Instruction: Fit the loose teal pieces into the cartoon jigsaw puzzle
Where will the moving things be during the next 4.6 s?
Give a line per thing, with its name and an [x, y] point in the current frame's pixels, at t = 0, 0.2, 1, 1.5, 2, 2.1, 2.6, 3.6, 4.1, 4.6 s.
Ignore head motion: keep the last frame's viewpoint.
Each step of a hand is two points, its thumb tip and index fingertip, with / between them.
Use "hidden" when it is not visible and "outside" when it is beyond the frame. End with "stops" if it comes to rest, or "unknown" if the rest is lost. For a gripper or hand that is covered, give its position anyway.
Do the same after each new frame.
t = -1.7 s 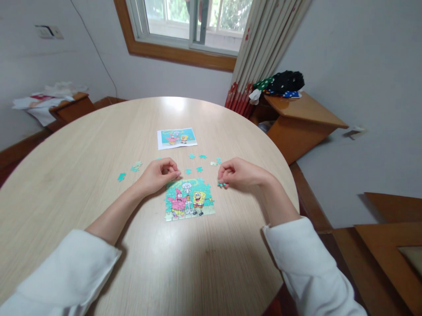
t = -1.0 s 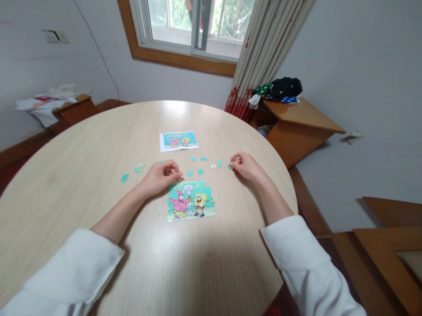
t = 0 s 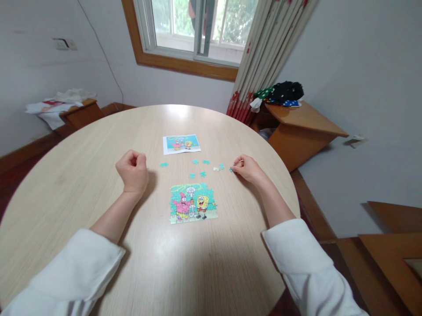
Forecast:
teal puzzle piece: [203, 174] [203, 174] [203, 174] [203, 174] [204, 175] [204, 174] [203, 176] [202, 177] [202, 177] [215, 184]
left hand: [142, 156]/[142, 165] [143, 156]/[143, 166] [180, 168]/[180, 171] [193, 177]/[192, 174] [191, 178]/[191, 176] [191, 178]/[191, 176] [192, 179]/[190, 177] [190, 179]/[193, 178] stops
right hand: [231, 168]/[235, 165] [231, 169]/[235, 166] [212, 167]/[209, 167] [203, 177]/[202, 174] [205, 177]/[205, 174] [204, 178]/[205, 174] [205, 177]/[204, 176] [203, 178]/[204, 175] [202, 179]/[204, 176] [216, 186]/[218, 184]

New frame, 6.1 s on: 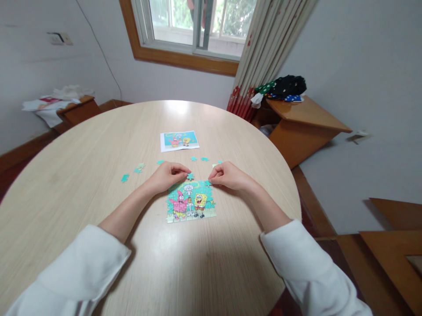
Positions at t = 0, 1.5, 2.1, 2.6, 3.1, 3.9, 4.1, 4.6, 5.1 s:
teal puzzle piece: [209, 183] [209, 183] [208, 183] [207, 183] [207, 183] [207, 183] [207, 183] [208, 183] [203, 173]
right hand: [210, 183]/[211, 184] [210, 181]/[211, 185] [208, 185]/[207, 184] [207, 186]/[206, 184] [208, 187]/[205, 185] [208, 184]/[205, 184] [208, 188]/[206, 185] [207, 185]/[209, 185] [203, 173]/[204, 174]

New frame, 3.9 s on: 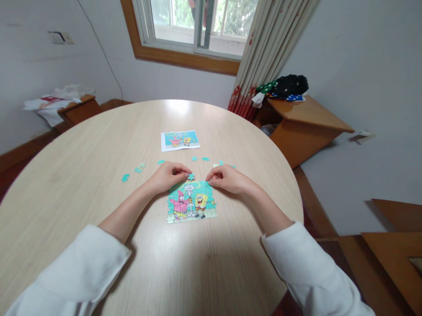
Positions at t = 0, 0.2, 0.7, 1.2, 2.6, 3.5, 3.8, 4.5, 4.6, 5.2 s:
teal puzzle piece: [191, 176] [192, 176] [192, 176] [192, 176] [211, 180] stops
teal puzzle piece: [208, 183] [208, 183] [209, 184] [204, 173] [200, 172] stops
right hand: [209, 184]/[206, 185] [209, 188]/[206, 185] [208, 185]/[210, 186] [203, 173]/[205, 174] [209, 178]/[209, 178] [207, 180]/[208, 182] [206, 180]/[208, 181] [207, 180]/[209, 180] [207, 181]/[209, 180] [208, 178]/[204, 180]

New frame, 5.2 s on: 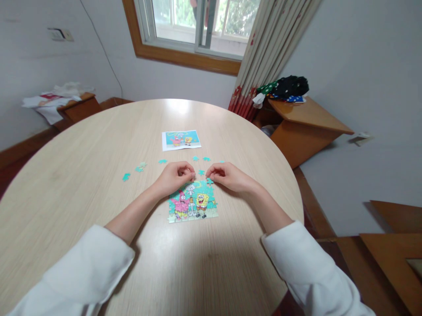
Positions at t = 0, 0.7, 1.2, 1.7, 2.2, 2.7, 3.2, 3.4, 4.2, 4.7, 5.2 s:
teal puzzle piece: [210, 181] [210, 178] [207, 169] hidden hidden hidden hidden hidden hidden hidden hidden
left hand: [196, 176]/[194, 177] [196, 175]/[194, 177] [189, 165]/[187, 168] [171, 153]/[171, 154] [172, 153]/[172, 155] [192, 170]/[200, 172] [197, 177]/[197, 181] [189, 174]/[188, 180] [172, 177]/[167, 187] [157, 184]/[156, 193] [139, 194]/[139, 203]
right hand: [209, 177]/[206, 179] [212, 177]/[205, 179] [210, 166]/[203, 166] [204, 169]/[197, 171] [207, 170]/[201, 168] [211, 171]/[198, 169] [213, 169]/[201, 168] [215, 168]/[203, 167] [217, 167]/[206, 167] stops

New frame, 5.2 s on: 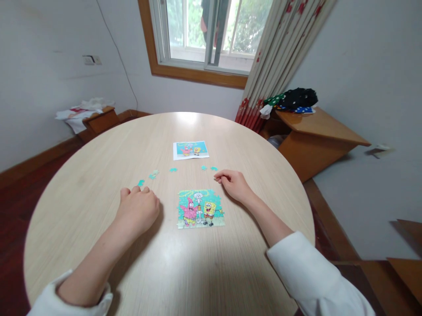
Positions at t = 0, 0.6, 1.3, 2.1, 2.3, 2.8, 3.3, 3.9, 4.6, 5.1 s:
teal puzzle piece: [152, 176] hidden hidden [163, 182] [164, 183] hidden hidden hidden hidden hidden
left hand: [152, 200]/[150, 209] [160, 185]/[156, 183] [162, 184]/[166, 191] [158, 181]/[160, 183] [158, 182]/[162, 184] [161, 184]/[165, 185] [161, 184]/[165, 187] stops
right hand: [223, 179]/[213, 180] [225, 175]/[217, 176] [226, 173]/[219, 174] [227, 172]/[219, 172] [227, 172]/[220, 173] [231, 171]/[222, 171] [222, 176]/[212, 174] [223, 175]/[215, 175] [243, 169]/[235, 170] [235, 171]/[229, 172]

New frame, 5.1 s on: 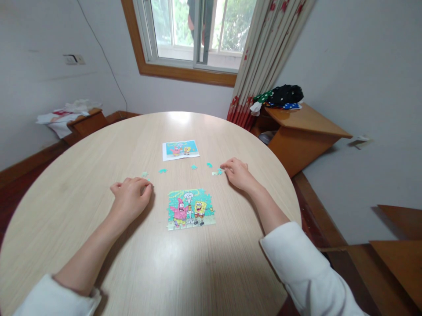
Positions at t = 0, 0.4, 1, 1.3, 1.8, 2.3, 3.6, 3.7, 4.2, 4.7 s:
teal puzzle piece: [220, 172] [221, 171] [222, 169] [233, 158] [235, 159] [234, 161] [195, 177] stops
left hand: [149, 185]/[152, 190] [150, 186]/[153, 192] [150, 186]/[153, 191] [150, 186]/[153, 191] [151, 186]/[153, 191] [151, 185]/[153, 190] [135, 178]/[137, 181] [126, 177]/[129, 181] [126, 182]/[125, 191] [123, 187]/[124, 193]
right hand: [226, 169]/[219, 170] [222, 172]/[221, 171] [223, 169]/[225, 170] [232, 158]/[235, 159] [236, 158]/[234, 154] [233, 157]/[231, 154] [197, 175]/[190, 175] [196, 175]/[190, 176] [194, 176]/[191, 175] [198, 171]/[194, 172]

